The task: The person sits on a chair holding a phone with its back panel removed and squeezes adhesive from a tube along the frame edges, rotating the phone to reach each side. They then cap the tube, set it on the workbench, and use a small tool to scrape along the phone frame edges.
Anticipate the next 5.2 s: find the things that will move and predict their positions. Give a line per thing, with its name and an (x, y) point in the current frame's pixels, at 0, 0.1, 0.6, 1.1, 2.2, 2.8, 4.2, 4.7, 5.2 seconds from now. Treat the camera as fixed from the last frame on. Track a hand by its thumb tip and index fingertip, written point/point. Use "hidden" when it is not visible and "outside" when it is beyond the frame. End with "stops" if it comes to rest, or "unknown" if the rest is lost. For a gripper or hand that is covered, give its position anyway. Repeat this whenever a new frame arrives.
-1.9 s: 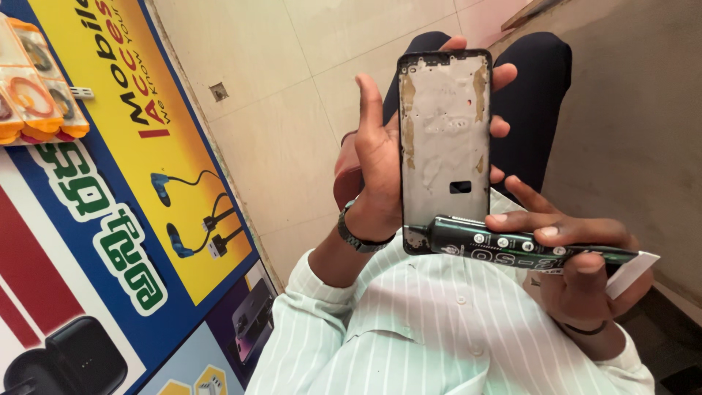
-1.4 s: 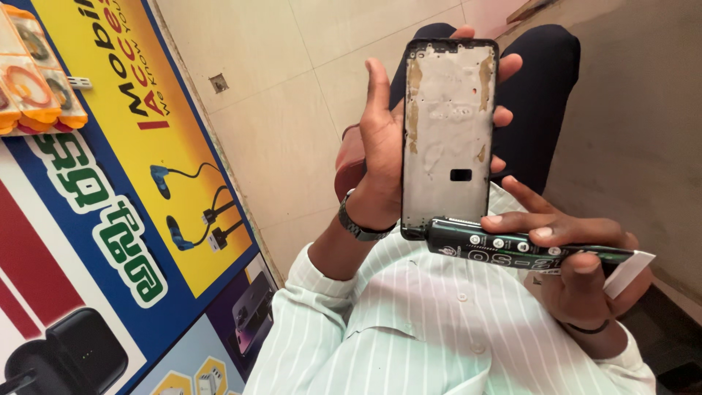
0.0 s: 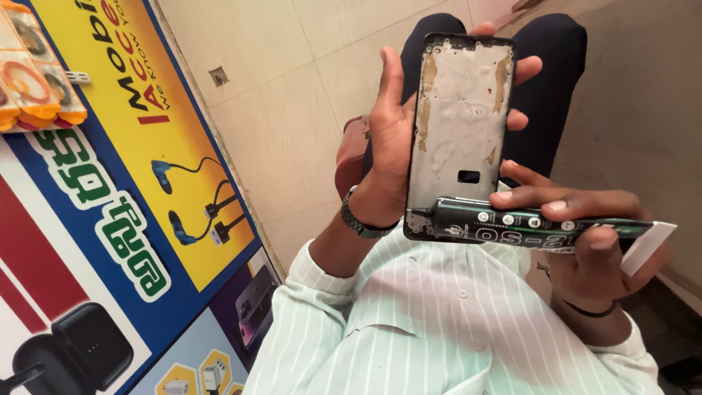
black phone frame with gray interior: (458, 137) (458, 137) (462, 138) (461, 140) (469, 146) (472, 169) (479, 162) stops
black and green OS-2 glue tube: (541, 228) (540, 226) (548, 214) (547, 195) (659, 149) (632, 173) (600, 168) (600, 169) (606, 165)
left hand: (380, 47)/(480, 42) (380, 46)/(480, 41) (378, 47)/(480, 39) (374, 53)/(485, 39) (385, 50)/(503, 42) (400, 71)/(519, 66) (408, 69)/(521, 60) (410, 67)/(523, 61) (410, 62)/(525, 56)
right hand: (619, 234)/(560, 220) (616, 231)/(564, 215) (614, 224)/(572, 199) (618, 196)/(574, 180) outside/(689, 150) (698, 222)/(670, 176) (637, 203)/(644, 173) (640, 205)/(643, 176) (642, 202)/(651, 172)

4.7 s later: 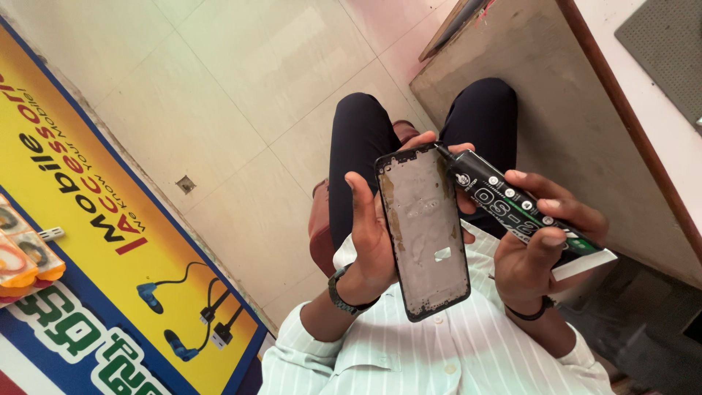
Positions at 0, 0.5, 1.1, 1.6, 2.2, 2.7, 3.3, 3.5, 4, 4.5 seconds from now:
black phone frame with gray interior: (423, 232) (423, 228) (425, 227) (425, 226) (426, 221) (423, 218) stops
left hand: (340, 175)/(426, 143) (339, 173)/(426, 141) (345, 166)/(431, 139) (341, 170)/(428, 136) (350, 186)/(421, 139) (340, 184)/(414, 135) stops

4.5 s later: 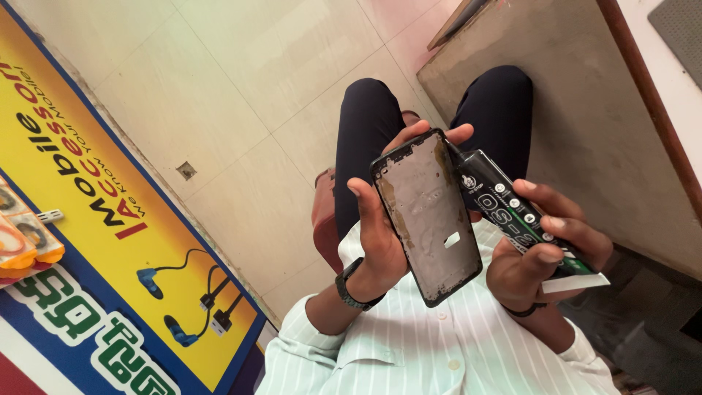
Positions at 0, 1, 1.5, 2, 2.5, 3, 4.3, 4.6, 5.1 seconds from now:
black phone frame with gray interior: (427, 217) (424, 214) (420, 214) (413, 207) (418, 209) (417, 208) (419, 210) (421, 212) (417, 207)
black and green OS-2 glue tube: (519, 217) (515, 223) (511, 232) (512, 236) (512, 232) (511, 232) (512, 236) stops
left hand: (343, 183)/(420, 135) (341, 184)/(413, 137) (341, 188)/(411, 138) (336, 185)/(398, 131) (338, 183)/(407, 136) (337, 182)/(404, 135) (338, 180)/(408, 136) (340, 185)/(407, 139) (335, 187)/(398, 136)
right hand: (554, 249)/(562, 220) (548, 253)/(556, 225) (544, 260)/(550, 231) (545, 265)/(549, 236) (547, 262)/(551, 232) (544, 260)/(549, 231) (547, 266)/(551, 235) stops

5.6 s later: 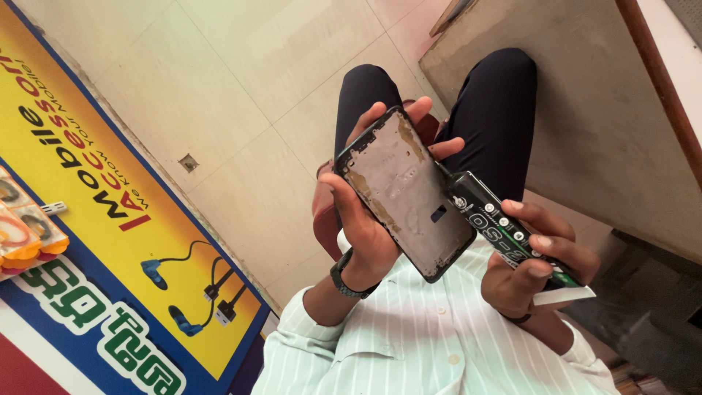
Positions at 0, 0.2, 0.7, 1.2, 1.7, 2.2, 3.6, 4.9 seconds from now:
black phone frame with gray interior: (407, 194) (403, 188) (391, 178) (375, 171) (362, 168) (348, 176) (614, 59) (629, 64)
black and green OS-2 glue tube: (509, 236) (508, 236) (506, 235) (504, 237) (504, 240) (504, 238) outside outside
left hand: (317, 183)/(382, 121) (311, 181)/(374, 116) (294, 177)/(353, 99) (276, 183)/(328, 102) (260, 189)/(306, 105) (243, 225)/(273, 123) (582, 131)/(512, 30) (595, 150)/(539, 39)
right hand: (542, 264)/(547, 231) (538, 266)/(545, 230) (542, 264)/(544, 229) (542, 267)/(546, 234) (540, 267)/(544, 236) (537, 266)/(543, 237) outside outside

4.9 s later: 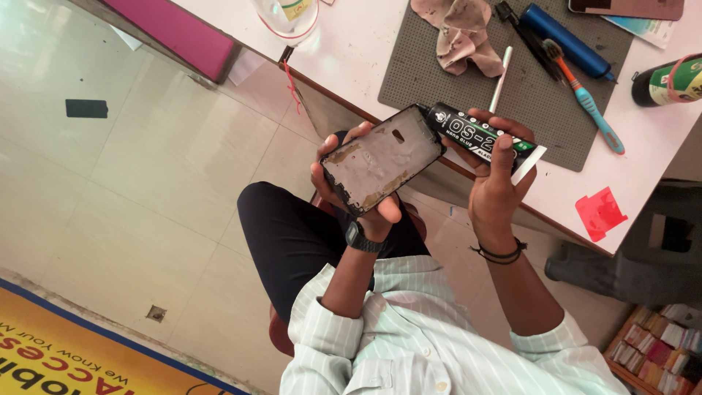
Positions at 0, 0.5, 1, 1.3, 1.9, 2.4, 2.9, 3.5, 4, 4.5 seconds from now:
black and green OS-2 glue tube: (483, 136) (478, 139) (475, 141) (473, 144) (469, 145) (470, 145) (475, 142) (481, 141) (480, 144) (484, 158)
left hand: (398, 224)/(312, 170) (398, 224)/(311, 169) (398, 226)/(312, 171) (399, 229)/(314, 173) (402, 230)/(316, 176) (401, 231)/(315, 177) (401, 230)/(315, 176) (405, 230)/(320, 179) (406, 229)/(321, 180) (405, 234)/(321, 185)
right hand: (505, 138)/(498, 121) (499, 141)/(493, 125) (500, 146)/(491, 129) (499, 151)/(490, 131) (497, 154)/(487, 133) (498, 152)/(489, 132) (500, 147)/(493, 130) (509, 146)/(501, 129) (507, 147)/(500, 131) (507, 161)/(506, 147)

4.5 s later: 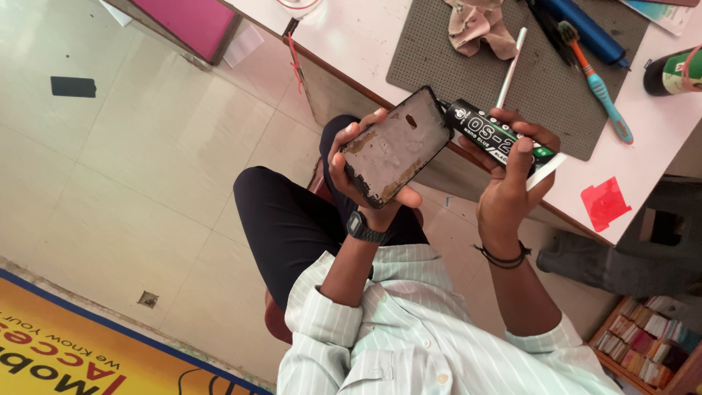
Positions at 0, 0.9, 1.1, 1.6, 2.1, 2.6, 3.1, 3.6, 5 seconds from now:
black phone frame with gray interior: (397, 147) (393, 149) (393, 149) (383, 130) (376, 139) (377, 141) (378, 140) stops
black and green OS-2 glue tube: (501, 136) (502, 134) (501, 137) (521, 114) (515, 118) (514, 125) (514, 126) (515, 131) hidden
left hand: (419, 212)/(334, 159) (418, 213)/(331, 161) (417, 212)/(331, 162) (409, 193)/(319, 150) (399, 206)/(307, 163) (404, 207)/(311, 166) (405, 204)/(314, 165) (410, 203)/(318, 164) (415, 200)/(322, 161)
right hand: (526, 139)/(523, 125) (535, 142)/(527, 127) (533, 142)/(527, 128) (549, 119)/(546, 106) (547, 115)/(538, 110) (547, 123)/(537, 118) (548, 126)/(537, 119) (548, 130)/(538, 123) unknown

